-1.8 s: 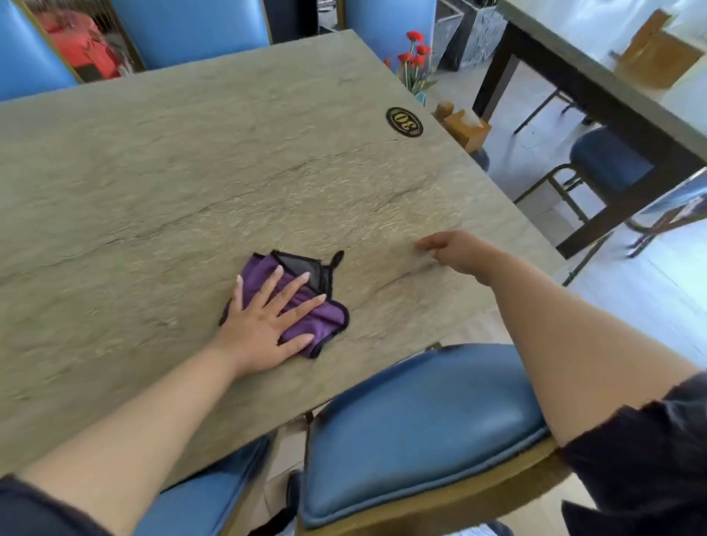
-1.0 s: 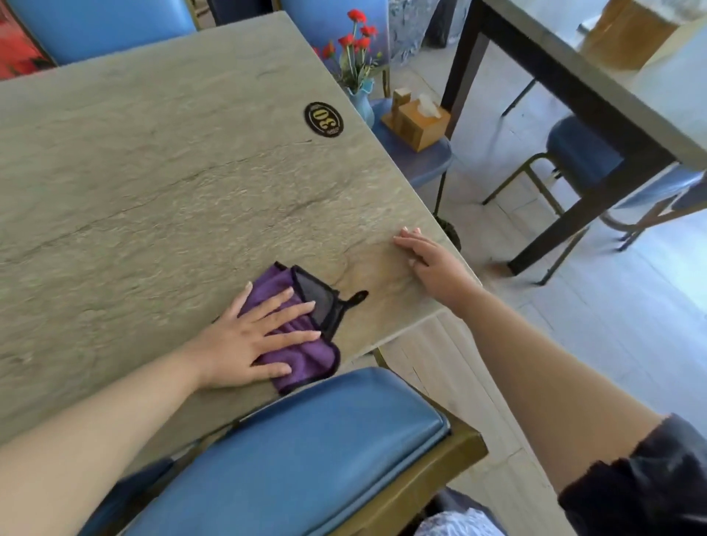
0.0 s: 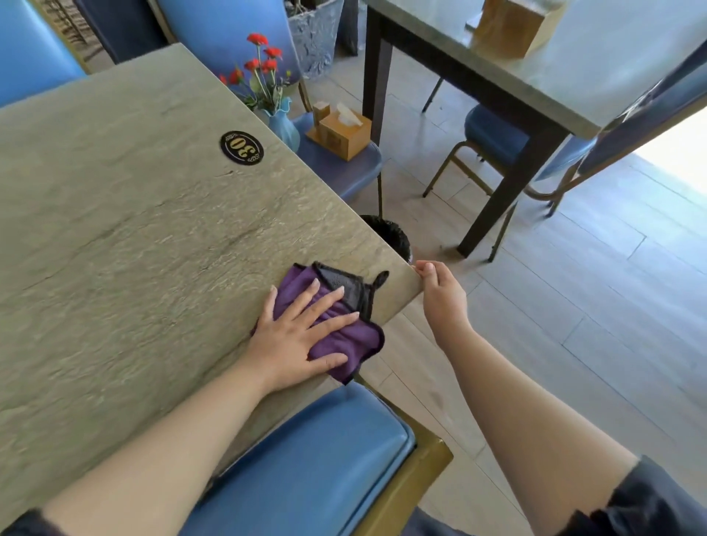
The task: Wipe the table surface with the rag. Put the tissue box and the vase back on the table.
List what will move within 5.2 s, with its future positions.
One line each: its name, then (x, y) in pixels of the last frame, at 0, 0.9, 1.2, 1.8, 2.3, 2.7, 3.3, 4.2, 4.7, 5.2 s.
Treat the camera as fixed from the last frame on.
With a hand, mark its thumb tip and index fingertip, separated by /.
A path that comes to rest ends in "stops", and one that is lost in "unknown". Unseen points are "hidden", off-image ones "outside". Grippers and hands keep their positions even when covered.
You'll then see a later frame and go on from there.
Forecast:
purple rag: (328, 318) (450, 243) (460, 216) (407, 160) (362, 146) (326, 157) (312, 162) stops
wooden tissue box: (342, 132) (342, 132) (342, 132) (342, 132) (342, 132) (342, 132) (342, 132) (342, 127) (353, 99) (300, 145)
left hand: (343, 352)/(353, 308) (460, 219)/(440, 236) (448, 173)/(457, 192) (403, 135)/(404, 145) (332, 116)/(349, 138) (312, 151)/(298, 148) (295, 157)/(289, 158) (337, 120)/(323, 124) (348, 91)/(329, 93) (295, 142)/(269, 142)
right hand: (431, 263)/(417, 262) (495, 209)/(478, 221) (510, 167)/(481, 194) (415, 116)/(416, 110) (366, 118)/(364, 128) (333, 136)/(328, 137) (328, 140)/(316, 133) (354, 109)/(349, 115) (372, 78)/(362, 90) (327, 107)/(311, 122)

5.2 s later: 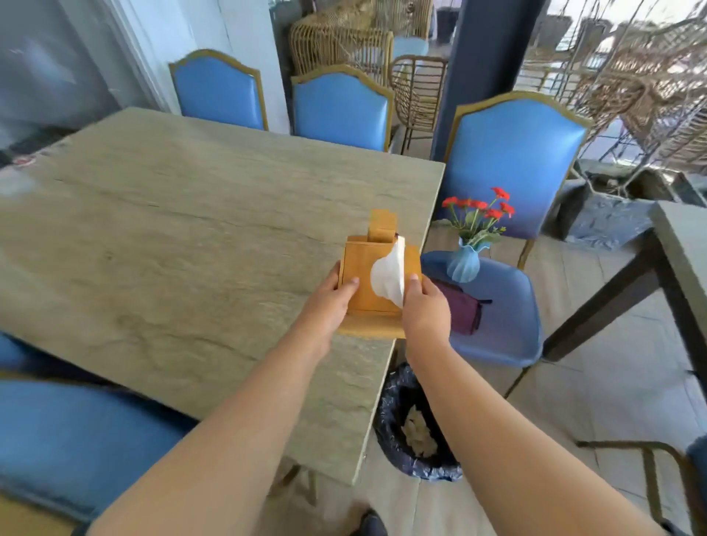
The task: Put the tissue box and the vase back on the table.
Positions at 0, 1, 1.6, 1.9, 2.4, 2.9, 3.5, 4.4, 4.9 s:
wooden tissue box: (379, 281) (91, 249) (131, 187) (161, 169) (178, 178) (168, 175) (168, 179) (174, 183) (174, 183)
left hand: (357, 275)/(353, 261) (19, 236)/(39, 225) (86, 173)/(101, 168) (126, 155)/(137, 152) (142, 160)/(151, 158) (128, 166)/(131, 163) (125, 162)/(129, 161) (109, 209)/(114, 209) (168, 281)/(170, 284)
right hand: (417, 275)/(406, 274) (84, 240)/(106, 241) (118, 171)/(132, 178) (148, 154)/(161, 161) (169, 164)/(184, 166) (173, 158)/(180, 158) (150, 169)/(158, 178) (155, 226)/(148, 217) (243, 364)/(232, 346)

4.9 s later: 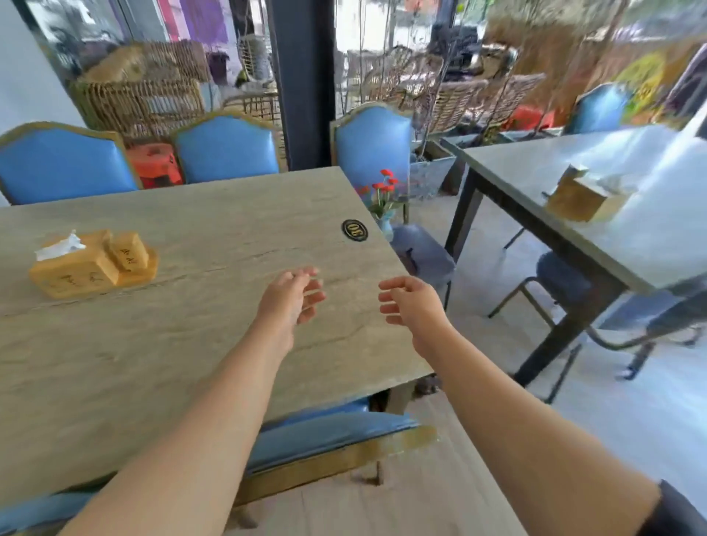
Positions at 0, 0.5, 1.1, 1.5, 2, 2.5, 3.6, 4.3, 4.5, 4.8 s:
blue vase with red flowers: (384, 227) (384, 227) (384, 227) (384, 227) (382, 230) (393, 215) (331, 243) (202, 247) (200, 247) (190, 246)
left hand: (305, 277)/(319, 272) (401, 241)/(413, 235) (410, 217)/(417, 211) (389, 223)/(393, 218) (368, 227)/(369, 233) (381, 213)/(380, 216) (325, 269)/(316, 261) (222, 289)/(197, 285) stops
right hand: (396, 294)/(382, 289) (463, 262)/(453, 257) (436, 215)/(434, 210) (409, 218)/(410, 213) (383, 238)/(384, 227) (392, 225)/(396, 217) (333, 262)/(335, 232) (205, 260)/(207, 235) (203, 265)/(205, 233) (200, 266)/(199, 233)

